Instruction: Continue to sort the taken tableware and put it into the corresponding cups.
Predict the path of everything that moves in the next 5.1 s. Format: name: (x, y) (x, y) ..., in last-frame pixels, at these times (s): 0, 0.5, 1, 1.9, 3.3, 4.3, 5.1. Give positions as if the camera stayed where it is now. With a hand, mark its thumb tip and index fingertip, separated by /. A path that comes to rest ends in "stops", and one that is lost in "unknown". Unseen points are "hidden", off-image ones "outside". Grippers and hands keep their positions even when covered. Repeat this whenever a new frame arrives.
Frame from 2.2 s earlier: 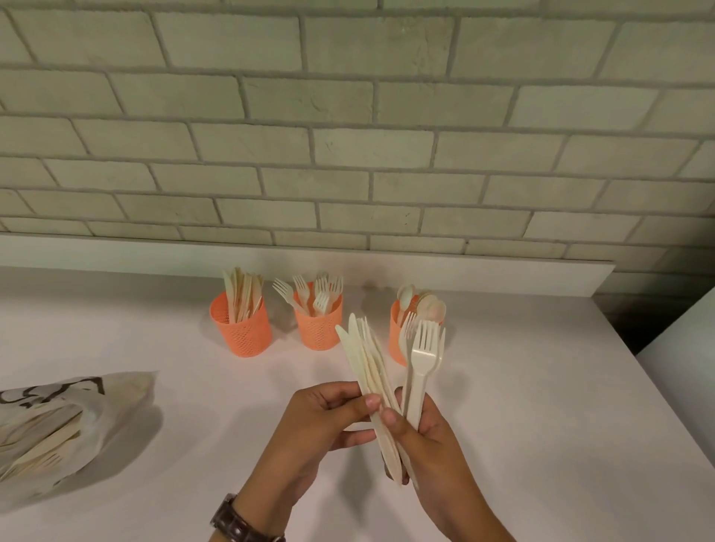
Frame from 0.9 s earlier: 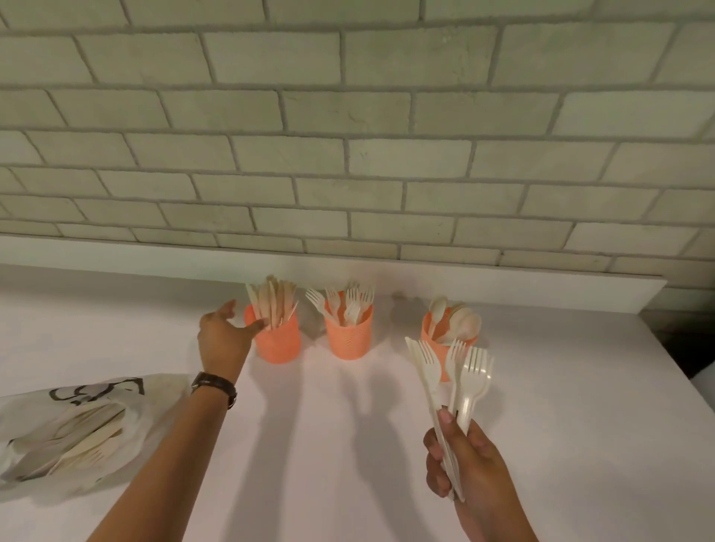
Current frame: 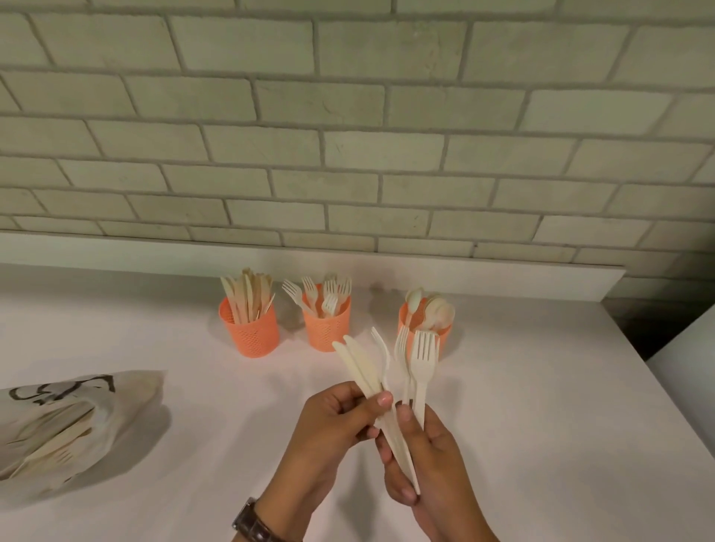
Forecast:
bunch of white plastic forks: (413, 389) (422, 391) (418, 385) (404, 390) (397, 398) (427, 391) (365, 289)
cream plastic knife: (374, 402) (375, 403) (212, 279) hidden hidden hidden hidden
white plastic fork: hidden hidden hidden hidden (370, 395) (301, 281) hidden
left hand: (388, 397)/(394, 397) (385, 410)/(394, 406) (220, 281)/(221, 282) (392, 407)/(402, 394) (381, 403)/(401, 410) (301, 281)/(302, 298) (278, 341)/(276, 326)
right hand: (397, 401)/(374, 408) (383, 404)/(384, 409) (390, 414)/(399, 430) (398, 401)/(388, 414) (393, 415)/(381, 404) (416, 402)/(403, 411) (357, 307)/(358, 319)

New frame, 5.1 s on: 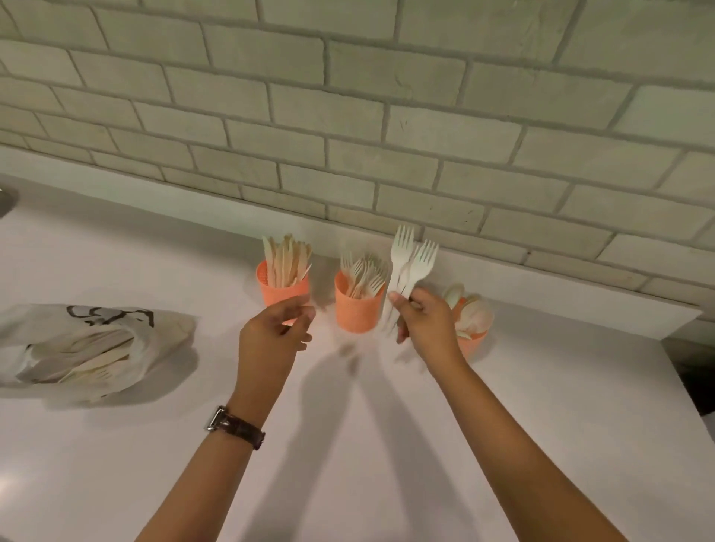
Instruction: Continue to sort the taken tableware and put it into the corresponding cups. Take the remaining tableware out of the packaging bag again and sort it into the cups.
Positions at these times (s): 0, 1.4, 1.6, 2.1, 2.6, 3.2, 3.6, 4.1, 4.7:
translucent plastic cutlery bag: (89, 352) outside outside outside outside (33, 345) (18, 357) (52, 359) (52, 359)
bunch of mixed plastic cutlery: hidden hidden hidden (93, 354) (95, 357) (68, 360) (28, 334) (208, 356) (236, 414)
left hand: (308, 312)/(308, 297) (12, 373)/(26, 343) outside/(14, 305) outside outside outside/(4, 313) outside (40, 318)/(51, 289) (135, 376)/(142, 368)
right hand: (392, 294)/(391, 306) (98, 369)/(74, 367) (88, 359)/(78, 350) (123, 349)/(110, 331) (127, 355)/(119, 342) (78, 354)/(87, 346) (25, 352)/(19, 337) (182, 362)/(174, 370) (201, 398)/(198, 410)

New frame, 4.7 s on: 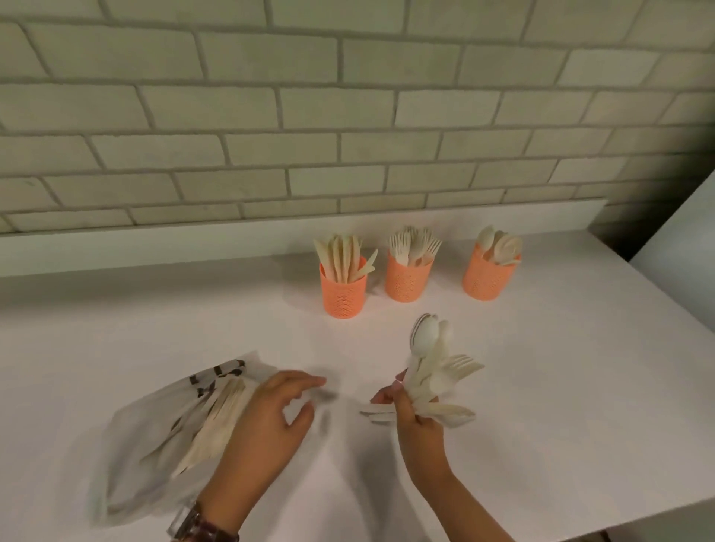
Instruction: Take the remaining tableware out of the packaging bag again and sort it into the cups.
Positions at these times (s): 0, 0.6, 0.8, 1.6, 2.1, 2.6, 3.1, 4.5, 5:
bunch of mixed plastic cutlery: (430, 380) (394, 367) (390, 357) (373, 362) (407, 390) (408, 414) (478, 366) (572, 306) (603, 298)
white plastic spoon: hidden hidden hidden hidden hidden hidden hidden (545, 298) (511, 226)
left hand: (313, 399)/(335, 382) (344, 378)/(363, 361) (349, 378)/(375, 362) (330, 370)/(356, 365) (302, 382)/(312, 373) (323, 397)/(336, 389) (473, 387)/(472, 383) (553, 316)/(546, 313) (515, 237)/(516, 237)
right hand: (391, 384)/(384, 399) (344, 380)/(356, 355) (347, 369)/(348, 352) (321, 388)/(325, 355) (369, 384)/(364, 390) (381, 423)/(384, 422) (453, 393)/(456, 381) (571, 319)/(544, 323) (581, 309)/(581, 317)

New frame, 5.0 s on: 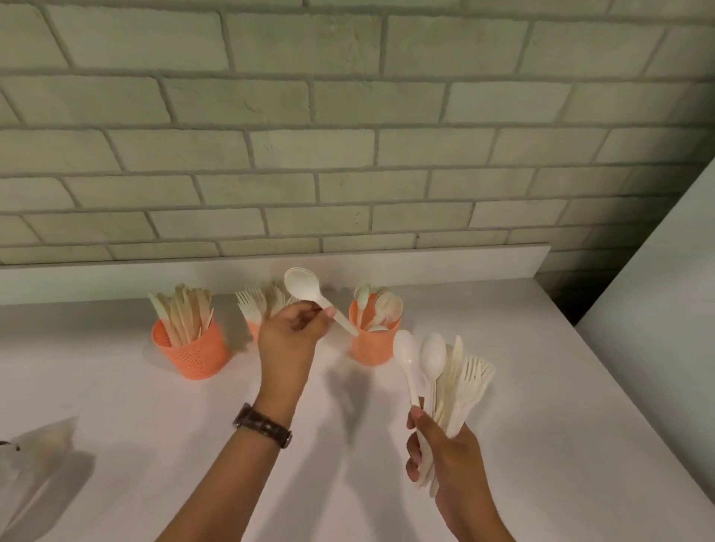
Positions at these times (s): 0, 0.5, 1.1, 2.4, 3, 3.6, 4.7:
bunch of mixed plastic cutlery: (440, 397) (450, 390) (412, 383) (458, 382) (403, 392) (371, 386) (397, 382)
white plastic spoon: (320, 300) (365, 305) hidden hidden hidden hidden hidden
white plastic spoon: (411, 380) (415, 369) (385, 368) (352, 299) hidden hidden hidden
white plastic fork: hidden hidden hidden (436, 365) (371, 378) (242, 300) hidden
white plastic spoon: hidden hidden hidden (448, 369) (389, 377) (355, 376) (299, 303)
left hand: (333, 311)/(329, 313) (360, 326)/(353, 310) (407, 391)/(412, 382) (355, 313)/(354, 309) (383, 397)/(386, 396) (237, 297)/(238, 299) (304, 309)/(299, 310)
right hand: (410, 409)/(408, 420) (419, 403)/(413, 395) (389, 408)/(379, 399) (429, 397)/(419, 380) (381, 413)/(358, 425) (347, 404)/(325, 403) (361, 396)/(347, 390)

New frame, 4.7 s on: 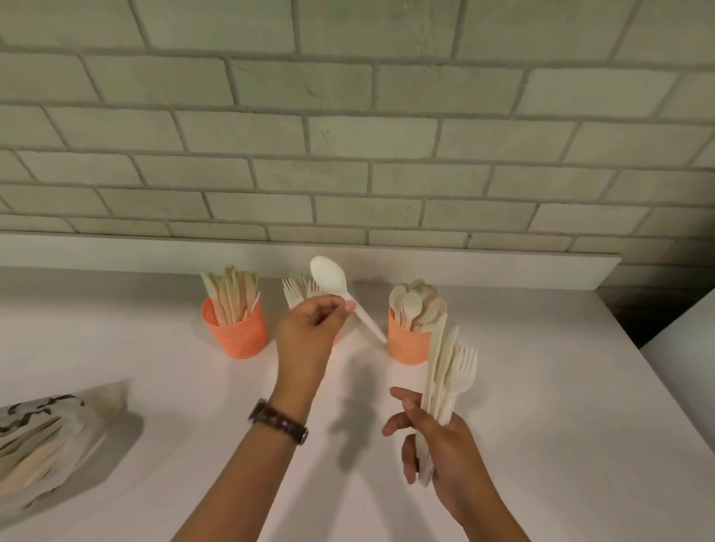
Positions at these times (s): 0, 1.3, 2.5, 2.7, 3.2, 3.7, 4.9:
bunch of mixed plastic cutlery: (442, 391) (365, 393) (374, 379) (372, 384) (358, 389) (354, 390) (351, 349)
few cream plastic knives: (436, 374) (307, 374) hidden hidden hidden hidden hidden
cream plastic knife: hidden hidden hidden hidden (344, 375) (339, 382) (217, 299)
left hand: (351, 304)/(347, 304) (323, 410)/(336, 407) (296, 370)/(297, 355) (342, 399)/(342, 382) (357, 406)/(352, 411) (355, 405)/(356, 413) (219, 310)/(213, 299)
right hand: (403, 400)/(388, 392) (313, 438)/(305, 432) (359, 392)/(348, 391) (355, 400)/(337, 385) (346, 411)/(330, 388) (348, 400)/(329, 409) (344, 361)/(336, 364)

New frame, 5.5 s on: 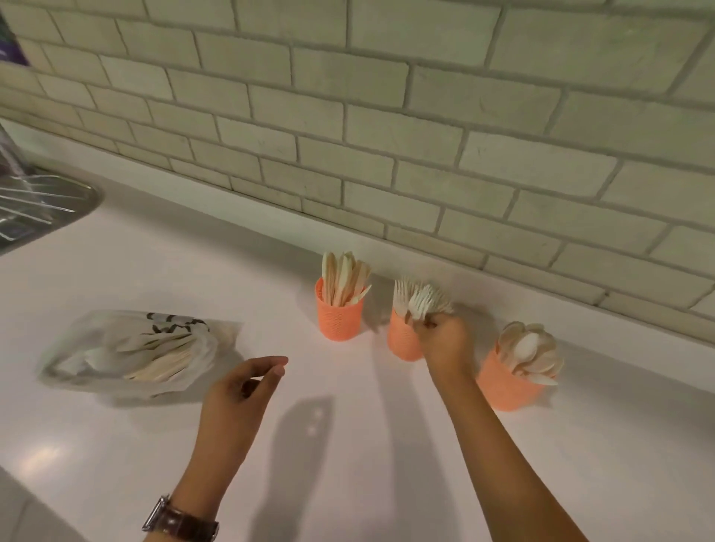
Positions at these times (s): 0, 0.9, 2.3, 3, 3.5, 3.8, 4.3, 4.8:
translucent plastic cutlery bag: (132, 354) (76, 344) (67, 324) (68, 328) (26, 325) stops
bunch of mostly plastic spoons: hidden hidden (138, 346) (171, 267) (277, 408) (296, 386) (239, 350) (250, 344)
left hand: (281, 366)/(289, 360) (82, 370)/(89, 352) (57, 358)/(89, 305) (79, 351)/(80, 316) (150, 345)/(142, 340) (173, 353)/(174, 346) (220, 345)/(224, 344) (214, 330)/(238, 340)
right hand: (414, 323)/(416, 335) (162, 377)/(156, 374) (156, 345)/(154, 338) (137, 283)/(137, 281) (247, 398)/(265, 399) (272, 380)/(262, 388) (212, 344)/(220, 333) (229, 332)/(251, 324)

